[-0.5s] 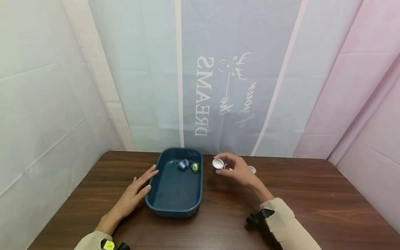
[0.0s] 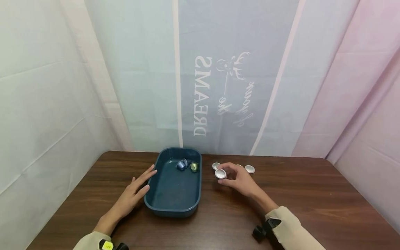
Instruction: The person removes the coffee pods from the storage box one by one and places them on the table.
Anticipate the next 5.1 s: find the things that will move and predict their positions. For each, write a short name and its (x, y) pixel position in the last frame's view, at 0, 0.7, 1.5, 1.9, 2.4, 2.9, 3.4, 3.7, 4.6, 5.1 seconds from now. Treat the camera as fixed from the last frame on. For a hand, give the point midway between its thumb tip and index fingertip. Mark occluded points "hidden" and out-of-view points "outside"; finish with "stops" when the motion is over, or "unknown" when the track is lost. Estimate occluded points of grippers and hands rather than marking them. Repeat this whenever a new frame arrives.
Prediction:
dark coffee pod: (221, 174) (219, 181) stops
right hand: (222, 177) (221, 184) (220, 185) (220, 185) (219, 185) (222, 183) (225, 174) (223, 170) (197, 157) (185, 159)

